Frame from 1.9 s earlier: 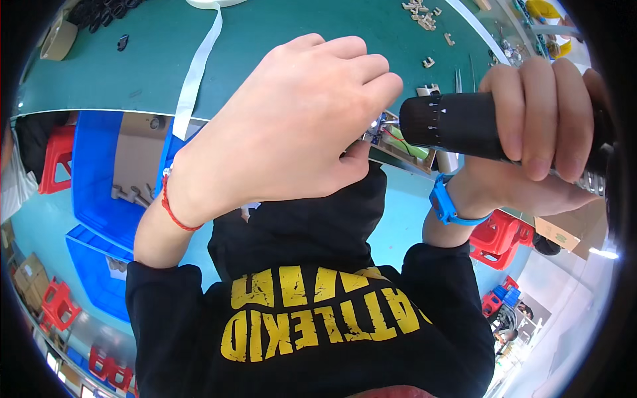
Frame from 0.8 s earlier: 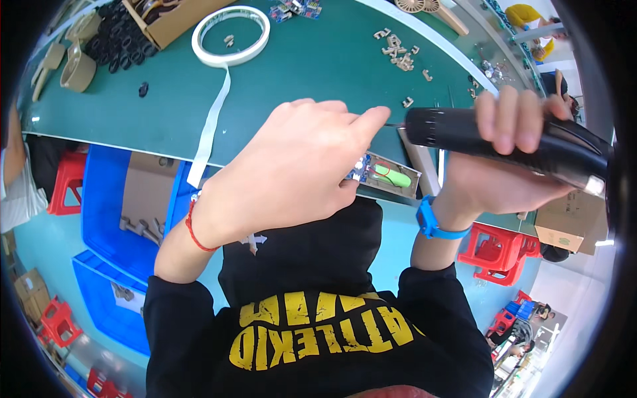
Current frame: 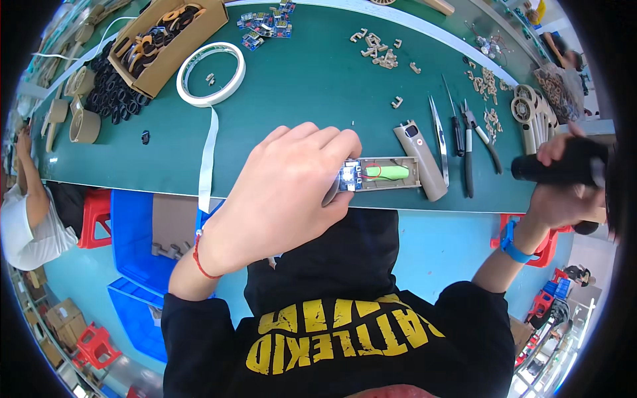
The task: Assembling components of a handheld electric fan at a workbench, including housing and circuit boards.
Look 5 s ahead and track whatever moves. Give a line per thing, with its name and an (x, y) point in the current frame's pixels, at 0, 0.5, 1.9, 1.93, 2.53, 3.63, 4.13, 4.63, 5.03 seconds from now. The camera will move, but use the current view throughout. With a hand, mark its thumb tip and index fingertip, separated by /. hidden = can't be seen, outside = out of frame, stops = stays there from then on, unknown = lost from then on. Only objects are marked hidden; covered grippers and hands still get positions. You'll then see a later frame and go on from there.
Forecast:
beige handheld fan body: (353, 175) (350, 176) (338, 189) (339, 190) (333, 196) stops
black electric screwdriver: (565, 166) (513, 142) stops
left hand: (337, 190)/(353, 159) (329, 190)/(332, 153) (310, 204)/(332, 164) (312, 204)/(333, 167) (309, 212)/(332, 176) (309, 212)/(335, 175) (310, 209)/(331, 172) (312, 211)/(333, 172) (313, 213)/(334, 174)
right hand: (598, 182)/(567, 118) (494, 150)/(516, 122) (346, 214)/(357, 175) (346, 214)/(358, 176) (343, 220)/(357, 182) (348, 226)/(352, 178) stops

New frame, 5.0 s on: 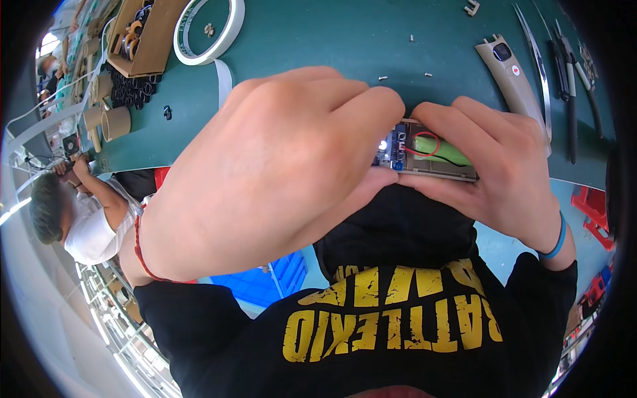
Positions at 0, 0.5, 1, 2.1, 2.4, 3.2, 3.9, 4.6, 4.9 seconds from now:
beige handheld fan body: (394, 146) (396, 151) (418, 157) (398, 148) (404, 155) (421, 146) (402, 135) (408, 126) (413, 125)
thin black-handled screwdriver: (557, 65) (557, 65) (557, 65) (557, 65) (557, 65) (554, 55) (552, 47) (511, 139) (522, 149)
left hand: (364, 177)/(389, 121) (363, 180)/(389, 122) (351, 177)/(383, 127) (361, 167)/(381, 122) (365, 174)/(393, 127) (379, 161)/(404, 96) (371, 154)/(397, 90) (365, 160)/(377, 108) (374, 154)/(384, 98)
right hand: (419, 185)/(424, 119) (417, 188)/(423, 123) (417, 187)/(420, 122) (419, 184)/(425, 121) (422, 188)/(426, 122) (496, 106)/(491, 61) (557, 55)/(566, 51) (529, 164)/(494, 123) (535, 162)/(491, 121)

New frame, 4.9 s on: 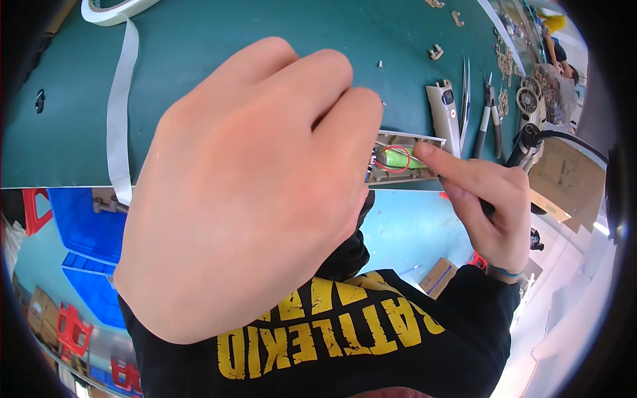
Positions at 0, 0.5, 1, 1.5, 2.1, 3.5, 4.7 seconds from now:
beige handheld fan body: (378, 157) (373, 160) (375, 159) (337, 154) (333, 161) (392, 170) (346, 138)
black electric screwdriver: (523, 147) (523, 147) (523, 147) (523, 147) (523, 147) (555, 175) (537, 165)
thin black-handled screwdriver: (450, 177) (440, 179) (432, 173) (426, 165) (507, 108) hidden hidden
tiny silver screw: (352, 98) (352, 98) (352, 98) (352, 98) (352, 98) hidden (440, 159)
left hand: (315, 180)/(360, 126) (321, 228)/(362, 181) (337, 197)/(375, 138) (292, 182)/(324, 122) (305, 181)/(321, 136) (355, 173)/(355, 141) (358, 138)/(380, 112)
right hand: (457, 186)/(427, 152) (459, 195)/(419, 154) (469, 213)/(419, 159) (465, 193)/(405, 138) (491, 141)/(495, 106) (594, 238)/(604, 208) unknown

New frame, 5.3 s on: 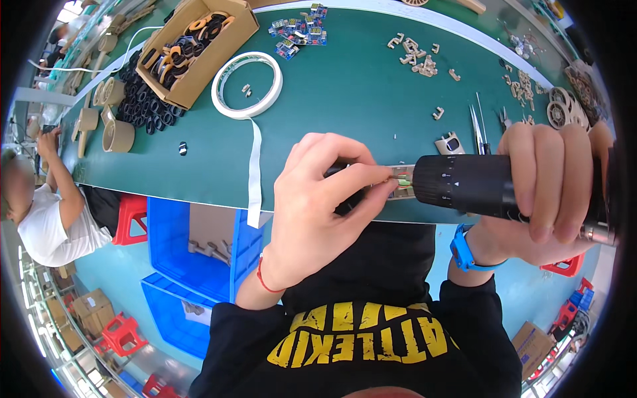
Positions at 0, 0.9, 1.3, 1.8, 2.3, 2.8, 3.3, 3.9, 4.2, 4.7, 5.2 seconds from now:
beige handheld fan body: (376, 185) (392, 185) (392, 187) (395, 186) (394, 185) (395, 184) (382, 173) (380, 181) (381, 186) (380, 190) (382, 192)
black electric screwdriver: (513, 186) (507, 204) (477, 188) (462, 179) (463, 175) (486, 178) (466, 146) (589, 149) (562, 139) (548, 157) (548, 157)
beige handle cover with display window: (451, 148) (451, 148) (451, 148) (451, 148) (451, 148) (451, 148) (451, 148) (451, 148) (451, 148) (462, 167) (478, 163)
small beige button piece: (457, 156) (457, 156) (457, 156) (457, 156) (457, 156) (457, 156) (457, 156) (457, 156) (457, 156) (459, 155) (477, 144)
left hand: (380, 187)/(384, 176) (374, 199)/(385, 168) (373, 201)/(384, 170) (383, 199)/(389, 171) (384, 198)/(387, 171) (382, 193)/(381, 164) (371, 185)/(362, 160) (365, 193)/(368, 170) (366, 197)/(373, 171) (364, 203)/(375, 175) (361, 207)/(371, 177)
right hand: (608, 224)/(596, 190) (574, 273)/(570, 254) (571, 238)/(573, 197) (565, 205)/(557, 209) (565, 207)/(550, 215) unknown

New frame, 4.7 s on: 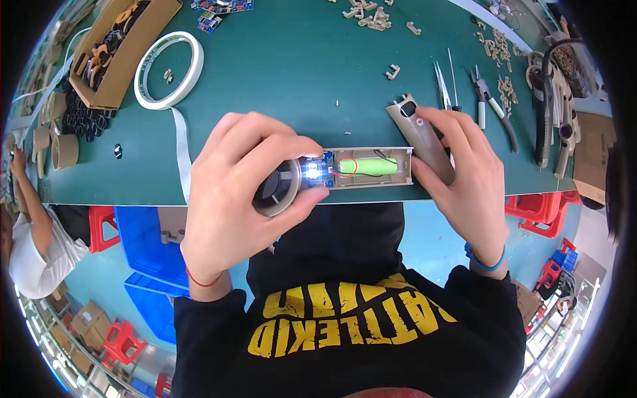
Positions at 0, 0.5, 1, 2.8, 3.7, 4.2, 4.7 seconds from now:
beige handle cover with display window: (422, 137) (439, 134) (427, 134) (423, 170) (343, 176) (337, 175) (348, 169)
small beige button piece: (419, 121) (441, 108) (427, 113) hidden hidden hidden (403, 124)
left hand: (304, 186)/(310, 155) (302, 191)/(305, 157) (306, 189)/(309, 157) (310, 193)/(306, 137) (328, 211)/(308, 142) (313, 199)/(307, 144) (302, 195)/(304, 151)
right hand: (426, 157)/(425, 119) (447, 113)/(424, 102) (430, 115)/(412, 108) (406, 185)/(409, 136) (356, 199)/(338, 151) (350, 199)/(336, 151) (357, 194)/(352, 151)

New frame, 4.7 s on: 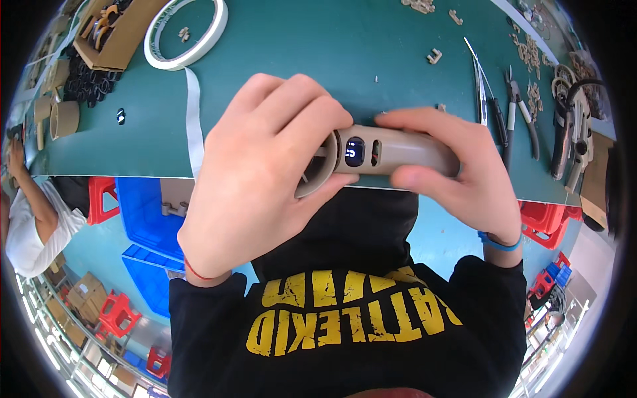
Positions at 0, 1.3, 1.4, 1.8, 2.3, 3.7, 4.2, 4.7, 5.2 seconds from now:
beige handheld fan body: (350, 151) (228, 127) (269, 122) (330, 118) (307, 126) (292, 157) (302, 140) (310, 154) (342, 155)
beige handle cover with display window: (398, 152) (271, 174) (297, 178) (341, 175) (330, 182) (306, 192) (315, 192) (325, 195) (338, 215)
small beige button piece: (441, 107) (441, 107) (441, 107) (418, 177) (403, 159) (388, 177) (395, 186) (411, 188) (391, 216)
left hand: (329, 175)/(340, 126) (275, 147)/(290, 109) (303, 150)/(319, 117) (393, 169)/(368, 113) (392, 173)/(356, 123) (367, 178)/(336, 140) (375, 191)/(346, 142) (386, 198)/(354, 154) (383, 241)/(385, 151)
right hand: (391, 180)/(388, 132) (441, 138)/(445, 117) (449, 126)/(453, 101) (422, 174)/(413, 151) (414, 162)/(420, 149) (450, 239)/(442, 239) (465, 215)/(466, 205) (434, 223)/(437, 216) (394, 207)/(401, 189)

